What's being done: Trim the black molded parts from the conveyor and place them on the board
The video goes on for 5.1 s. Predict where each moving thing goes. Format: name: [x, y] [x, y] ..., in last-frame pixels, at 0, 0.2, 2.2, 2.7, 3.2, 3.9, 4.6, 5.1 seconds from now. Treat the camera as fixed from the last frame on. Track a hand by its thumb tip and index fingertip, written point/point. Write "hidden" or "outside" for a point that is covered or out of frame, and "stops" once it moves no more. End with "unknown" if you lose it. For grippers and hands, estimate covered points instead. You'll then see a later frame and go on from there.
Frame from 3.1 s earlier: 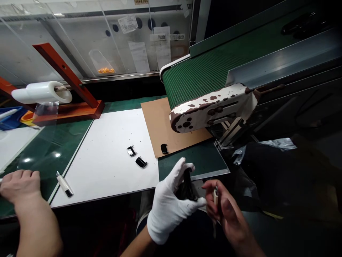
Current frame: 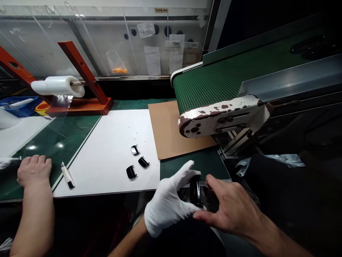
glossy black molded part: [196, 191] [196, 190] [194, 184] [194, 184] [193, 188] [199, 200] [203, 201] [201, 197]
left hand: [205, 214]/[191, 161] [206, 214]/[192, 161] [136, 190]/[137, 186] [210, 199]/[194, 163] [206, 207]/[192, 167] [214, 224]/[201, 176] [217, 225]/[201, 174] [212, 217]/[200, 174]
right hand: [194, 207]/[209, 195] [195, 207]/[209, 195] [195, 212]/[209, 190] [194, 207]/[207, 193] [197, 223]/[209, 185] outside/[214, 207] [204, 238]/[209, 207] [202, 232]/[205, 201]

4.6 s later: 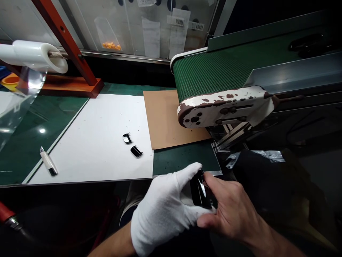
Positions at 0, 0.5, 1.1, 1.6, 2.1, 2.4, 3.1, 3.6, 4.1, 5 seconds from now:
glossy black molded part: [200, 191] [197, 187] [195, 185] [193, 184] [195, 183] [194, 181] [192, 178] [188, 178] [188, 177] [189, 188]
left hand: [212, 214]/[198, 165] [207, 206]/[197, 165] [205, 202]/[192, 160] [203, 202]/[190, 159] [205, 200]/[192, 156] [202, 196]/[190, 155] [200, 192]/[188, 153] [195, 190]/[186, 154] [193, 189]/[187, 153] [199, 212]/[191, 161]
right hand: [203, 228]/[204, 197] [199, 222]/[199, 191] [195, 217]/[201, 192] [194, 218]/[200, 192] [195, 218]/[200, 187] [194, 214]/[199, 185] [192, 210]/[197, 182] [190, 208]/[199, 186] [190, 204]/[195, 183] [203, 198]/[200, 205]

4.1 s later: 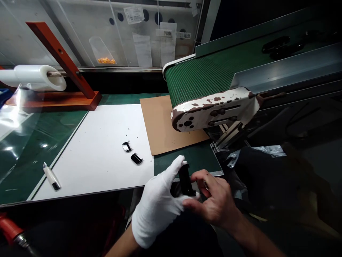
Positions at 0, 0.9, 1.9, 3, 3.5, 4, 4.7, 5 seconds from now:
glossy black molded part: [185, 181] [186, 191] [177, 184] [170, 180] [170, 182] [175, 189] [181, 197] [181, 197]
trimming knife with pale handle: hidden [218, 203] [201, 195] [191, 219] [195, 196] [202, 206] [202, 223] [202, 224]
left hand: [191, 191]/[182, 157] [199, 214]/[186, 164] [186, 200]/[179, 163] [173, 193]/[172, 162] [177, 196]/[172, 162] [185, 208]/[173, 166] [187, 223]/[180, 173] [185, 226]/[180, 174]
right hand: [186, 207]/[192, 185] [200, 199]/[198, 207] [188, 193]/[188, 198] [192, 198]/[183, 209] [182, 193]/[180, 186] [186, 204]/[184, 202] [184, 221]/[181, 216] [184, 222]/[180, 217]

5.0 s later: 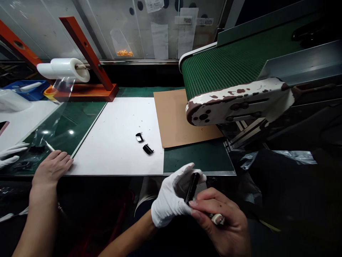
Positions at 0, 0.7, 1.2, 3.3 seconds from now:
glossy black molded part: [192, 188] [192, 189] [188, 180] [140, 161]
trimming knife with pale handle: [213, 216] [216, 219] [215, 199] hidden
left hand: [195, 215]/[192, 166] [198, 217]/[192, 166] [194, 192]/[191, 156] [148, 194]/[149, 204]
right hand: [193, 212]/[190, 207] [194, 214]/[191, 208] [198, 195]/[196, 192] unknown

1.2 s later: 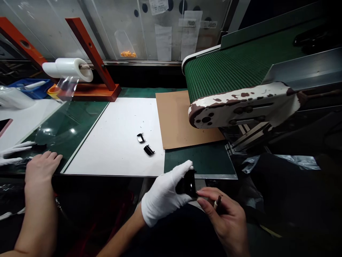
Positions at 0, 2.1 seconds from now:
glossy black molded part: [189, 183] [140, 162]
left hand: [195, 196]/[193, 159] [148, 196]/[149, 206]

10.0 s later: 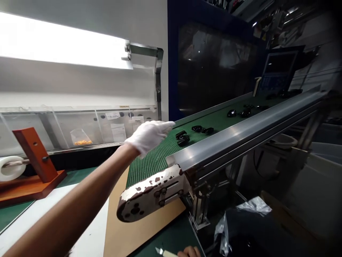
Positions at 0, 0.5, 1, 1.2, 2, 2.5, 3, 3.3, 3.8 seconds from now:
pair of black molded parts on a runner: [182, 138] [184, 140] outside outside outside outside outside outside outside

